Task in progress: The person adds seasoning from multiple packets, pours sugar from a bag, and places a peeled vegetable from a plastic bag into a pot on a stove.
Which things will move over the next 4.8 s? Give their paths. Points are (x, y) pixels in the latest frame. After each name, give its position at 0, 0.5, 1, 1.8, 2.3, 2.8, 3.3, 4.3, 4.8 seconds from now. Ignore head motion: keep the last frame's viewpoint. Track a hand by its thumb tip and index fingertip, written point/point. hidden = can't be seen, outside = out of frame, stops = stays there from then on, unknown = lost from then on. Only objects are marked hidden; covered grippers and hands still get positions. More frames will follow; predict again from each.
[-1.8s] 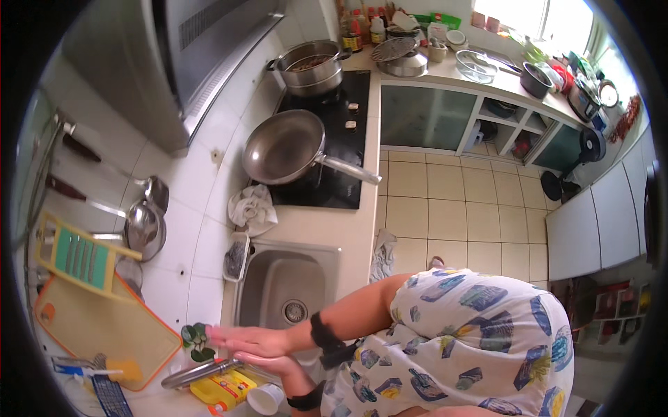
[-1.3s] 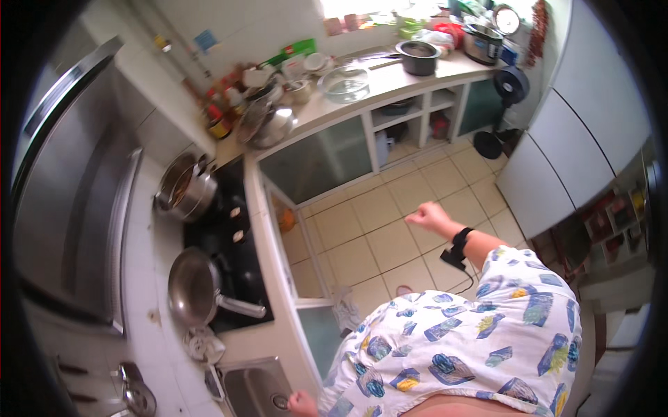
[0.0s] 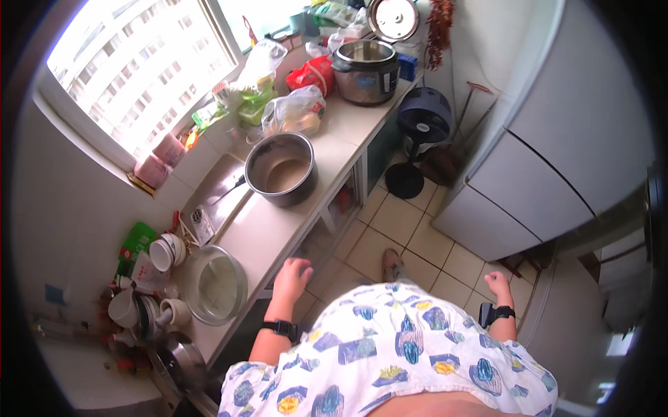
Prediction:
white and teal spice packets: (336, 14) (336, 14) (336, 14) (328, 3) (323, 17) (323, 5) (280, 40) (305, 105) (290, 104)
green and yellow seasoning packet: hidden hidden hidden outside outside outside outside (336, 14) (310, 12)
left hand: (311, 270)/(307, 265) (313, 234)/(309, 238) (307, 226)/(304, 231) (315, 116)/(312, 119) (321, 107)/(318, 108) (323, 112)/(320, 113) (305, 72)/(292, 68) (308, 112)/(297, 111) (287, 94)/(281, 96)
right hand: (485, 277)/(490, 274) (418, 122)/(419, 121) (343, 31)/(344, 33) outside (328, 8)/(328, 9) outside (290, 27)/(289, 32) (345, 20)/(349, 16) (306, 74)/(301, 72)

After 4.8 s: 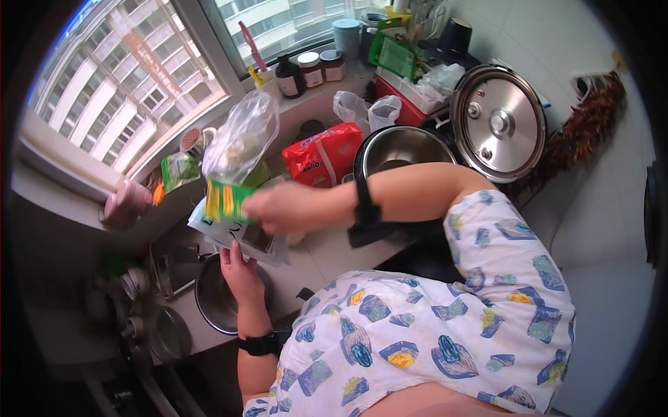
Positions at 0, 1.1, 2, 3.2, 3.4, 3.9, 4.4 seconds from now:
white and teal spice packets: (248, 236) (241, 265) outside (119, 371) (119, 357) (123, 346) (120, 334)
green and yellow seasoning packet: (230, 203) (252, 304) outside (131, 385) (133, 371) (142, 353) (144, 331)
green and orange seasoning packet: (392, 55) (385, 43) (189, 402) (143, 389) (138, 386) (147, 388) (144, 383)
left hand: (235, 242)/(233, 231) (233, 326)/(238, 316) outside (130, 392)/(135, 389) (129, 374)/(135, 373) (140, 357)/(140, 351) (140, 347)/(136, 345)
right hand: (269, 222)/(263, 214) (399, 42)/(402, 42) (204, 315)/(197, 300) (156, 375)/(156, 372) (152, 377)/(153, 372) (162, 388)/(162, 384) (163, 380)/(163, 374)

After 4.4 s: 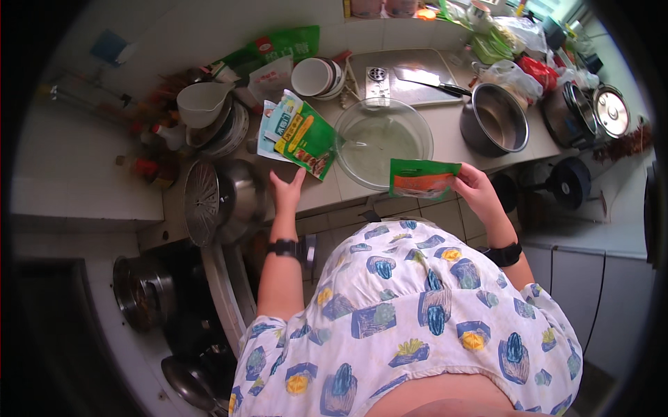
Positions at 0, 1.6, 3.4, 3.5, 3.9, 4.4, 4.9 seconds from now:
green and orange seasoning packet: (423, 178) (464, 147) (249, 344) (249, 343) (250, 361) (246, 371) (186, 346)
left hand: (293, 169)/(278, 169) (445, 171)/(450, 154) (257, 353)/(261, 356) (258, 353)/(261, 355) (262, 364)/(239, 348) (256, 367)/(246, 359) (196, 351)/(191, 339)
right hand: (449, 178)/(442, 172) (470, 136)/(463, 127) (259, 343)/(253, 338) (258, 340)/(251, 336) (256, 355)/(246, 357) (236, 368)/(227, 371) (212, 338)/(209, 324)

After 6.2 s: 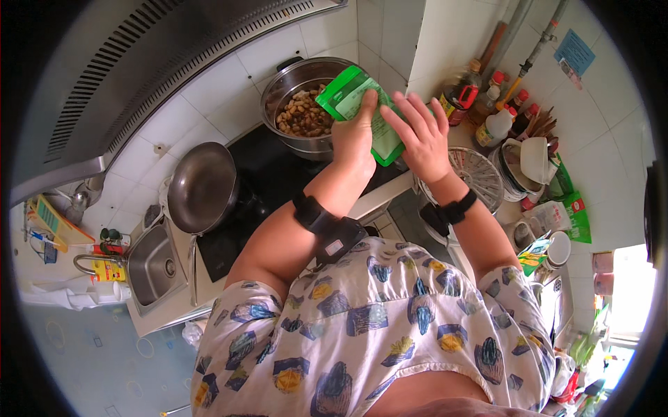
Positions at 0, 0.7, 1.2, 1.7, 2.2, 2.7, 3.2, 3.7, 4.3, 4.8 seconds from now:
green and orange seasoning packet: (362, 113) (355, 97) (371, 94) (350, 71) (318, 71) (338, 79) (294, 87) (322, 83) (332, 88) (346, 71)
left hand: (371, 91)/(369, 90) (342, 101)/(351, 97) (358, 91)/(363, 90) (281, 204)/(282, 197) (255, 230)/(254, 224) (256, 229)/(255, 223) (250, 236)/(249, 230) (249, 235)/(249, 229) (260, 222)/(260, 215) (288, 188)/(287, 178)
right hand: (406, 129)/(389, 106) (376, 109)/(370, 98) (371, 110)/(376, 95) (355, 76)/(366, 64) (328, 73)/(343, 64) (343, 82)/(354, 72) (301, 79)/(309, 64) (328, 77)/(339, 62) (337, 82)/(345, 67) (354, 80)/(366, 81)

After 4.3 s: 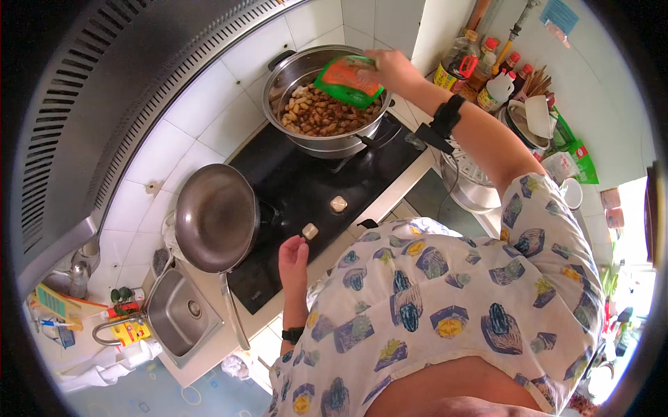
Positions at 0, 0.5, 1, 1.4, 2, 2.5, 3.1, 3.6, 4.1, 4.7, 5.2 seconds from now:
green and orange seasoning packet: (351, 80) (359, 60) (448, 101) (549, 234) (523, 245) (510, 232) (570, 342) (576, 343) (600, 326) (620, 318) hidden
left hand: (302, 244)/(298, 236) (329, 200)/(324, 190) (405, 103)/(407, 102) (532, 220)/(524, 212) (512, 235)/(509, 222) (501, 219)/(496, 208) (577, 334)/(579, 331) (583, 335)/(584, 334) (604, 321)/(605, 320) (624, 312)/(626, 311) (617, 288)/(617, 287)
right hand: (357, 73)/(359, 55) (372, 68)/(381, 67) (463, 118)/(449, 105) (575, 237)/(577, 209) (543, 250)/(545, 237) (529, 237)/(528, 228) (572, 338)/(578, 337) (580, 342)/(582, 342) (600, 335)/(601, 335) (622, 321)/(624, 320) unknown

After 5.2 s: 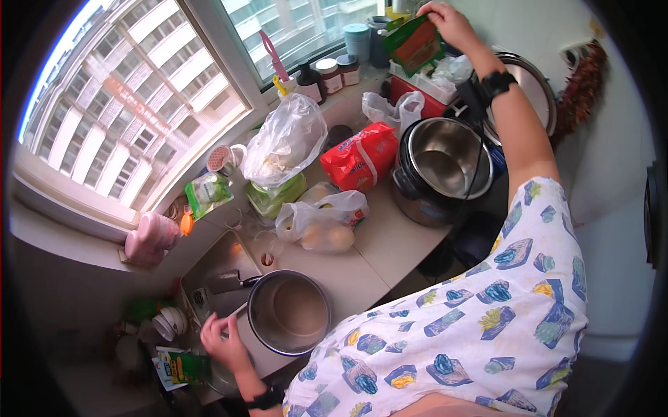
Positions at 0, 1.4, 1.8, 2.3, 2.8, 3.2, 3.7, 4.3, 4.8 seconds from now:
green and yellow seasoning packet: (190, 368) (190, 368) (190, 374) (204, 401) outside outside outside outside outside
left hand: (232, 318)/(228, 323) (217, 406)/(212, 407) (177, 379)/(170, 375) (195, 416)/(192, 416) outside outside outside stops
right hand: (436, 14)/(430, 13) (377, 151)/(372, 147) (244, 404)/(250, 403) outside outside outside outside outside outside

